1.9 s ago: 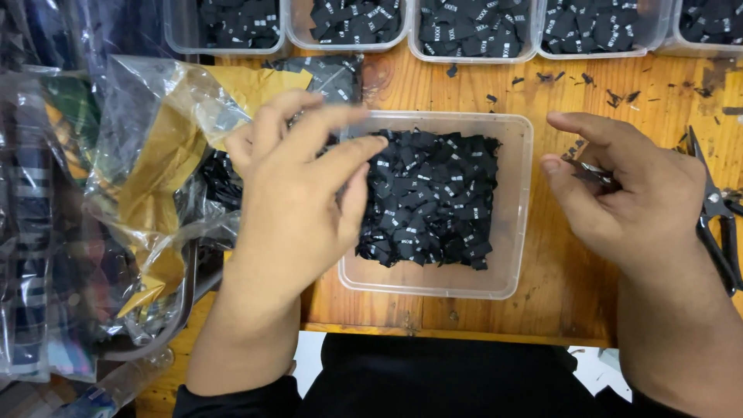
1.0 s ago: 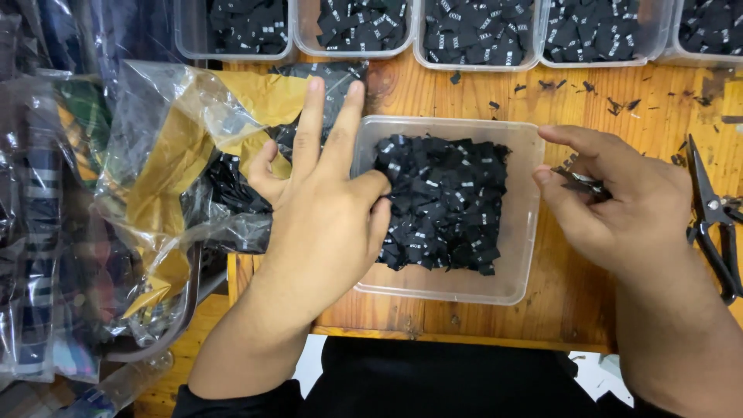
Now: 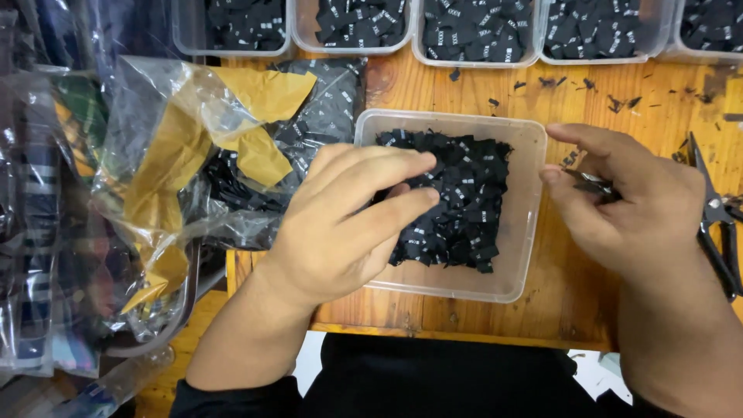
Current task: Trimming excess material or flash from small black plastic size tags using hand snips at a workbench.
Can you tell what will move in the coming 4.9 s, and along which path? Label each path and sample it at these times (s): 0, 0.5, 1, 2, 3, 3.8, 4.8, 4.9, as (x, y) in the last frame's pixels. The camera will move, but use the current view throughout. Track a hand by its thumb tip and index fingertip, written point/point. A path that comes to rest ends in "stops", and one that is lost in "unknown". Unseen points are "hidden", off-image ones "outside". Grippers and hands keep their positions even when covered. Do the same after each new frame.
small black thread snips: (594, 183) (594, 184) (585, 192) (580, 188) (580, 188) (577, 195) (591, 206) (581, 219)
left hand: (405, 182)/(431, 196) (441, 238)/(449, 248) (423, 236)/(417, 240) (444, 252)/(432, 241) (433, 283)/(464, 242) (456, 155)/(468, 162) (497, 209)/(500, 148) (504, 211)/(503, 149)
right hand: (547, 163)/(560, 130) (552, 167)/(559, 130) (548, 182)/(550, 136) (547, 181)/(547, 131) (553, 182)/(547, 134) (540, 188)/(547, 140) (594, 232)/(543, 179) (605, 236)/(536, 188)

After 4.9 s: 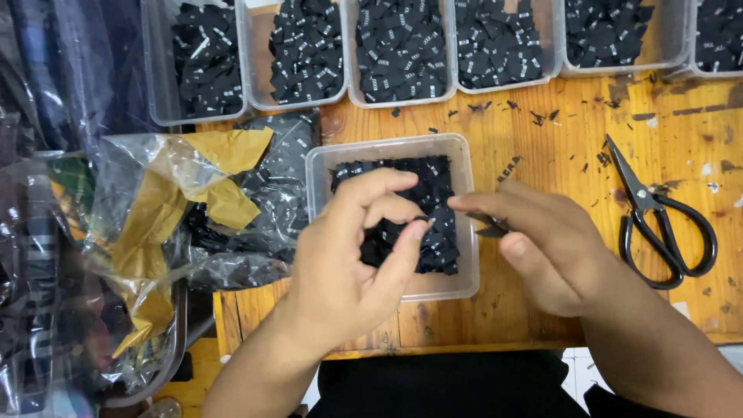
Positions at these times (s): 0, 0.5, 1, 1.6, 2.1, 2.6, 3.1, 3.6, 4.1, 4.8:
small black thread snips: (492, 225) (464, 243) (459, 246) (463, 243) (459, 246) (460, 247) (494, 223) (491, 223) (484, 233) (474, 223)
black size tag marked S: (425, 219) (428, 238) (426, 244) (430, 240) (427, 243) (429, 244) (409, 232) (405, 214) (409, 226) (401, 218)
left hand: (418, 227)/(405, 177) (416, 245)/(407, 207) (420, 248)/(410, 206) (423, 248)/(409, 204) (422, 251)/(410, 203) (424, 251)/(409, 204) (401, 232)/(414, 234) (399, 229)/(414, 218) (404, 232)/(407, 221) (403, 230)/(396, 210)
right hand: (508, 238)/(457, 204) (463, 264)/(443, 222) (460, 262)/(439, 226) (465, 254)/(444, 226) (459, 260)/(439, 226) (459, 262)/(442, 230) (484, 236)/(463, 201) (479, 237)/(460, 200) (469, 252)/(457, 206) (467, 237)/(453, 204)

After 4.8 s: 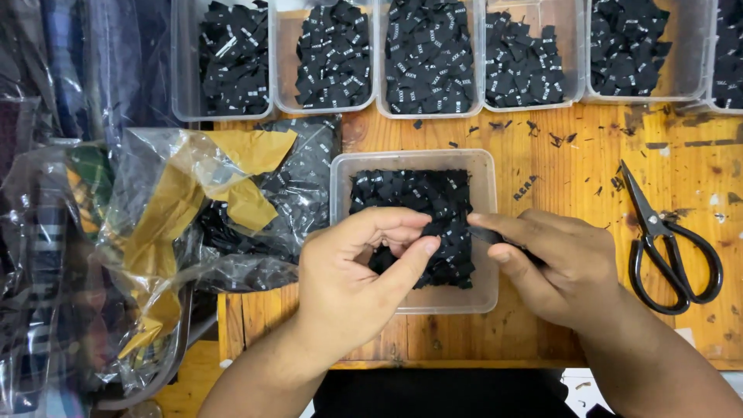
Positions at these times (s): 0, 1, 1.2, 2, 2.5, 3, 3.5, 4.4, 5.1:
small black thread snips: (499, 239) (480, 252) (480, 253) (482, 257) (484, 258) (485, 258) (484, 262) (534, 218) (539, 223)
black size tag marked S: (432, 230) (445, 243) (446, 245) (449, 250) (451, 251) (451, 252) (453, 257) (446, 248) (442, 327)
left hand: (433, 242)/(427, 222) (439, 248)/(442, 239) (441, 251)/(444, 241) (444, 253)/(447, 244) (446, 256)/(449, 246) (447, 256)/(448, 250) (450, 261)/(454, 254) (438, 251)/(445, 230) (421, 334)/(445, 363)
right hand: (493, 252)/(478, 219) (472, 268)/(461, 227) (473, 271)/(462, 230) (476, 274)/(462, 232) (477, 273)/(464, 235) (477, 274)/(467, 236) (477, 274)/(465, 239) (520, 232)/(510, 194) (526, 234)/(512, 194)

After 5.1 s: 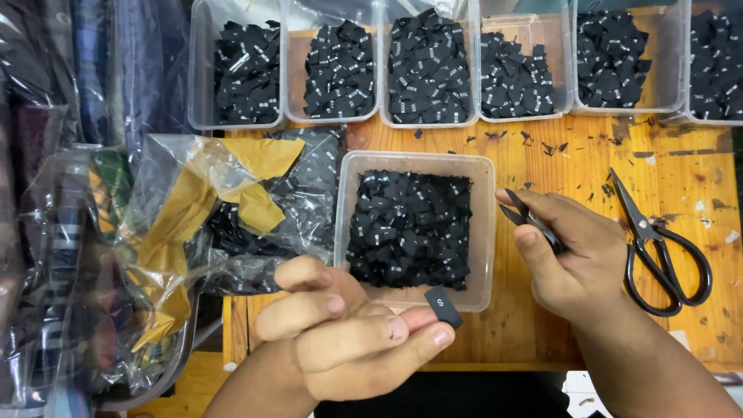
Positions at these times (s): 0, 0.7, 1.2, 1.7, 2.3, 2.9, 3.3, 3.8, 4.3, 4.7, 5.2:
small black thread snips: (532, 221) (531, 200) (528, 182) (525, 182) (513, 195) (522, 196) (523, 198) (524, 198) (510, 240) (506, 233) (505, 245)
small black size tag: hidden hidden hidden hidden hidden hidden hidden hidden (445, 235) (432, 225) (443, 236)
left hand: (424, 310)/(445, 341) (255, 95)/(264, 91) (390, 215)/(414, 202) (384, 211)/(403, 213) (415, 244)/(423, 255) (442, 262)/(446, 271) (442, 251)/(447, 255) (453, 240)/(458, 238) (445, 241)/(445, 233) (431, 234)/(426, 231) (444, 248)/(434, 251)
right hand: (520, 231)/(507, 195) (517, 204)/(518, 168) (506, 192)/(522, 141) (505, 192)/(517, 143) (496, 204)/(507, 155) (503, 202)/(515, 155) (503, 206)/(514, 154) (501, 204)/(516, 153) (474, 253)/(472, 221) (481, 235)/(474, 220) (475, 251)/(466, 218)

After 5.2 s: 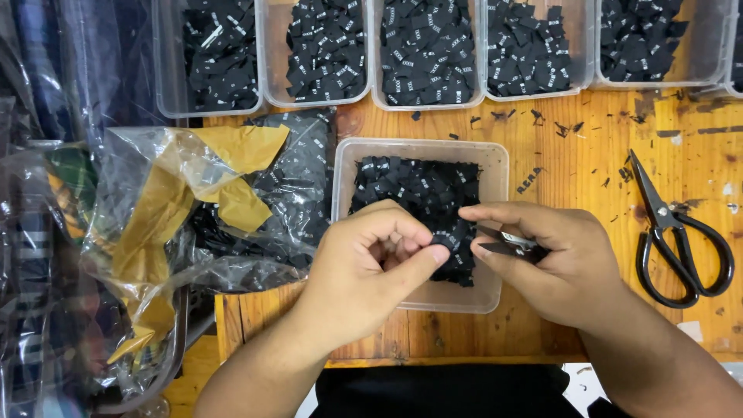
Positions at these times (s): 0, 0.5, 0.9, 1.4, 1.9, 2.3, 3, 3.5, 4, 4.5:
small black thread snips: (511, 244) (505, 250) (537, 228) (566, 189) (691, 83) (593, 109) (517, 242) (513, 247) (510, 244) (554, 191)
small black size tag: (453, 236) (464, 236) (494, 220) (521, 177) hidden hidden hidden hidden hidden hidden
small black size tag: (441, 238) (449, 244) (448, 244) (442, 242) (439, 237) (430, 229) (447, 235) (448, 248) (475, 229) (505, 172)
left hand: (443, 251)/(432, 256) (446, 260)/(446, 256) (440, 250)/(437, 258) (434, 249)/(432, 250) (427, 244)/(422, 244) (422, 230)/(416, 240) (437, 240)/(434, 257) (438, 247)/(435, 260) (438, 248)/(439, 244) (431, 252)/(429, 252)
right hand: (477, 249)/(468, 214) (476, 257)/(469, 239) (506, 226)/(496, 222) (534, 179)/(528, 184) (662, 77)/(652, 85) (565, 96)/(591, 42) (468, 248)/(464, 209) (470, 256)/(468, 219) (476, 246)/(486, 257) (503, 189)/(516, 192)

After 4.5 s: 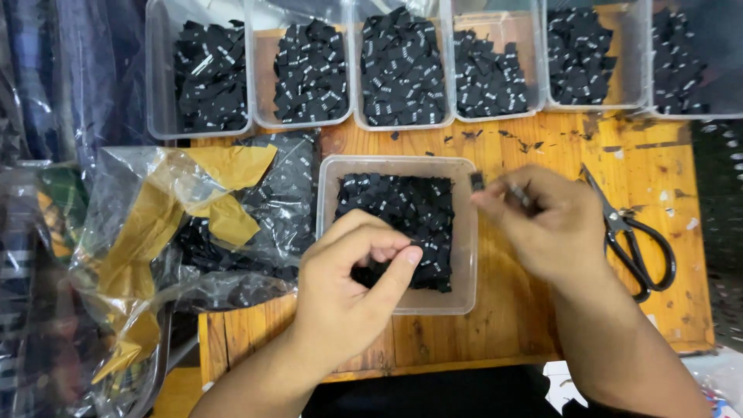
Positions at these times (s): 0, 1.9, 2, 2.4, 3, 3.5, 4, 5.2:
small black thread snips: (520, 197) (559, 144) (557, 144) (557, 147) (559, 153) (535, 178) (505, 229) (508, 226)
black size tag marked XXXL: hidden hidden hidden hidden hidden (428, 238) (441, 243) (465, 249)
left hand: (416, 250)/(414, 251) outside (401, 412)/outside (502, 328)/(469, 341) (422, 267)/(432, 268) (437, 243)/(434, 244) (452, 257)/(454, 222) (454, 266)/(467, 213)
right hand: (476, 197)/(488, 200) (537, 146)/(535, 128) (534, 147)/(535, 129) (532, 145)/(531, 125) (539, 146)/(534, 124) (512, 174)/(507, 146) (468, 242)/(465, 230) (473, 234)/(475, 237)

